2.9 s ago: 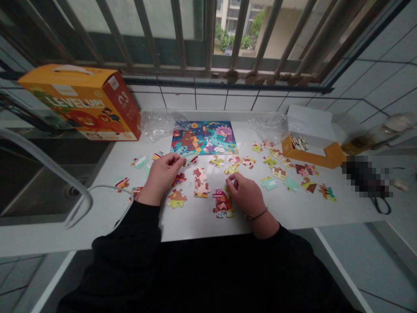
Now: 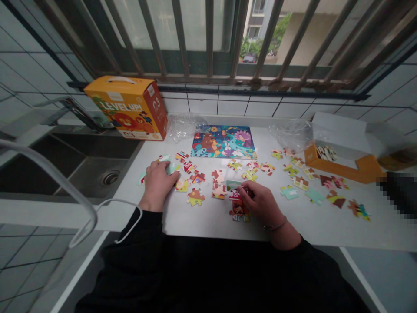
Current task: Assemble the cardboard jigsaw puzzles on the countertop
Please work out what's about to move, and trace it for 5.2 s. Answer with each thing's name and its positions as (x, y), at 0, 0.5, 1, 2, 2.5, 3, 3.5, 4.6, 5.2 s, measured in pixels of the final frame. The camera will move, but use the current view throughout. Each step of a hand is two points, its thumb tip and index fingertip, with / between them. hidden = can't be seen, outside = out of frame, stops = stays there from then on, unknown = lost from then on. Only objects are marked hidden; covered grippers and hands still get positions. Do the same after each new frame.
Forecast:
mint puzzle piece with red roof edge: (234, 185) (227, 194) (218, 195) stops
mint puzzle piece with red corner: (171, 168) (174, 165) (214, 173) (237, 185) (237, 185) (237, 185) (237, 185) hidden hidden
mint, red and orange roof puzzle piece: (146, 178) (146, 178) (146, 178) (146, 178) (146, 178) (144, 179) (191, 175) (230, 185) (233, 185)
left hand: (177, 172)/(170, 165) (178, 170)/(174, 163) (212, 176)/(210, 168) (238, 212)/(239, 208) (225, 200)/(228, 196) (150, 178)/(140, 183) (191, 176)/(186, 173) (217, 188)/(219, 180) (223, 194)/(233, 191)
right hand: (238, 188)/(241, 194) (234, 193)/(235, 196) (236, 187)/(236, 178) (242, 187)/(238, 181) (241, 188)/(238, 182) (242, 188)/(239, 185) (242, 188)/(239, 186) (241, 190)/(236, 188) (240, 190)/(237, 188)

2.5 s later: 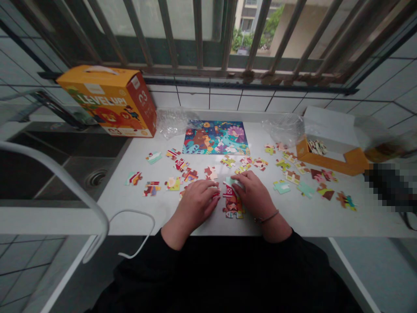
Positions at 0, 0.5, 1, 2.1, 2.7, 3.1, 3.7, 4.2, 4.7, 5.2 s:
mint puzzle piece with red roof edge: (211, 192) (211, 192) (211, 192) (211, 192) (211, 192) (211, 192) (211, 192) (211, 192) (211, 192) (198, 183)
mint, red and orange roof puzzle piece: (134, 178) (132, 178) (182, 173) (223, 182) (226, 182) (227, 182) (226, 181) (221, 183) stops
left hand: (218, 198)/(221, 193) (139, 178)/(129, 183) (183, 174)/(177, 171) (209, 186)/(212, 177) (217, 192)/(226, 188) (217, 190)/(225, 186) (218, 192)/(225, 187) (156, 160)/(152, 157) (157, 160)/(149, 155) (197, 190)/(197, 180)
right hand: (235, 184)/(231, 178) (235, 184)/(232, 182) (235, 185)/(233, 183) (234, 187)/(229, 185) (234, 187)/(230, 185) (234, 187)/(230, 185) (232, 188)/(223, 184) stops

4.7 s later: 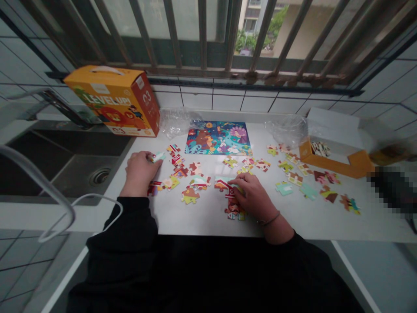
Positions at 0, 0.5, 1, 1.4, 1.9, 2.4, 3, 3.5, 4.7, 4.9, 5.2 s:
mint puzzle piece with red roof edge: (199, 183) (200, 183) (214, 184) (197, 181) (213, 185) (215, 183) stops
red and orange striped puzzle piece: (174, 150) (174, 150) (174, 150) (174, 150) (174, 150) (174, 150) (174, 150) (173, 146) (223, 193) stops
left hand: (160, 160)/(152, 155) (199, 189)/(199, 180) (216, 188)/(214, 181) (198, 184)/(196, 177) (210, 187)/(211, 183) (211, 187)/(217, 185) (212, 187)/(217, 184) (178, 151)/(174, 144) (218, 193)/(217, 195) stops
right hand: (235, 188)/(228, 184) (234, 188)/(228, 184) (234, 188)/(229, 184) (235, 188)/(229, 184) (234, 187)/(229, 184) (234, 188)/(229, 184) (236, 187)/(229, 183) (236, 187)/(230, 183) (235, 187)/(231, 183) (231, 188)/(230, 184) (226, 195)/(226, 190)

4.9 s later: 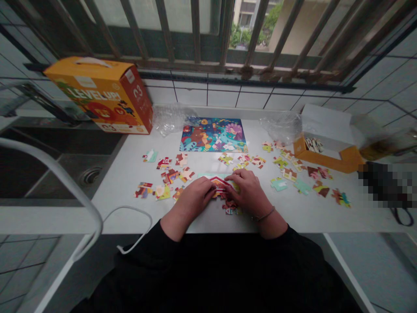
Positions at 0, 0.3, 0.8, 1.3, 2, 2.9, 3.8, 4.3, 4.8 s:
red-brown barn door puzzle piece: (169, 177) (169, 177) (169, 177) (169, 177) (169, 177) hidden (210, 197) (218, 199) (216, 207)
left hand: (215, 190)/(215, 193) (214, 191)/(214, 193) (219, 201)/(221, 193) (219, 200)/(219, 193) (218, 198)/(220, 194) (181, 180)/(181, 175) (211, 196)/(203, 198) (217, 208)/(214, 206) (214, 217)/(217, 211)
right hand: (226, 185)/(225, 181) (222, 192)/(221, 187) (221, 196)/(220, 188) (220, 199)/(222, 188) (221, 197)/(223, 188) (223, 195)/(220, 187) (231, 187)/(228, 187) stops

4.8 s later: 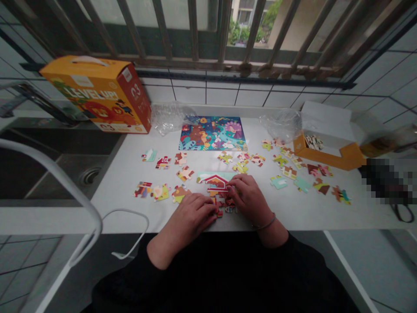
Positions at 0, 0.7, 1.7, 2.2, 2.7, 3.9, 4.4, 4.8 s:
red-brown barn door puzzle piece: (216, 206) (201, 208) (184, 200) stops
red puzzle piece with white window: (163, 163) (163, 163) (165, 162) (165, 165) (194, 180) (222, 198) stops
left hand: (214, 216)/(216, 210) (201, 214)/(200, 207) (165, 170)/(166, 156) (166, 170)/(167, 159) (195, 182)/(194, 173) (218, 209)/(222, 204) (221, 213)/(225, 211) (219, 216)/(220, 210)

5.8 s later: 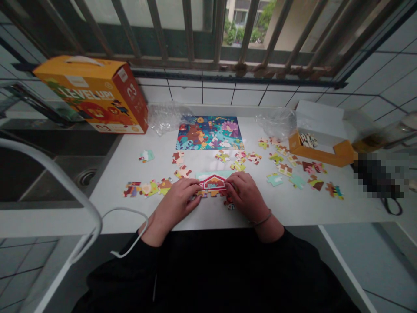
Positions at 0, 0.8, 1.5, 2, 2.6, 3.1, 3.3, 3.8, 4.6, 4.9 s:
red-brown barn door puzzle piece: (181, 198) (181, 198) (181, 198) (181, 198) (181, 198) (181, 198) (181, 198) (181, 198) (179, 201) (195, 207)
pink, brown and yellow puzzle piece: (182, 173) (182, 173) (182, 173) (182, 172) (203, 185) (215, 187) (217, 185) (229, 174) stops
left hand: (201, 195)/(205, 190) (204, 195)/(208, 190) (191, 187)/(191, 177) (183, 178)/(180, 167) (204, 189)/(193, 177) (217, 191)/(210, 190) (214, 193)/(211, 186) (169, 194)/(163, 182) (180, 207)/(178, 196) (195, 215)/(194, 202)
right hand: (226, 184)/(224, 185) (224, 185)/(223, 185) (225, 186)/(223, 186) (226, 185)/(225, 185) (229, 184)/(228, 184) (220, 195)/(220, 180) (223, 192)/(222, 179) (230, 182)/(235, 171) stops

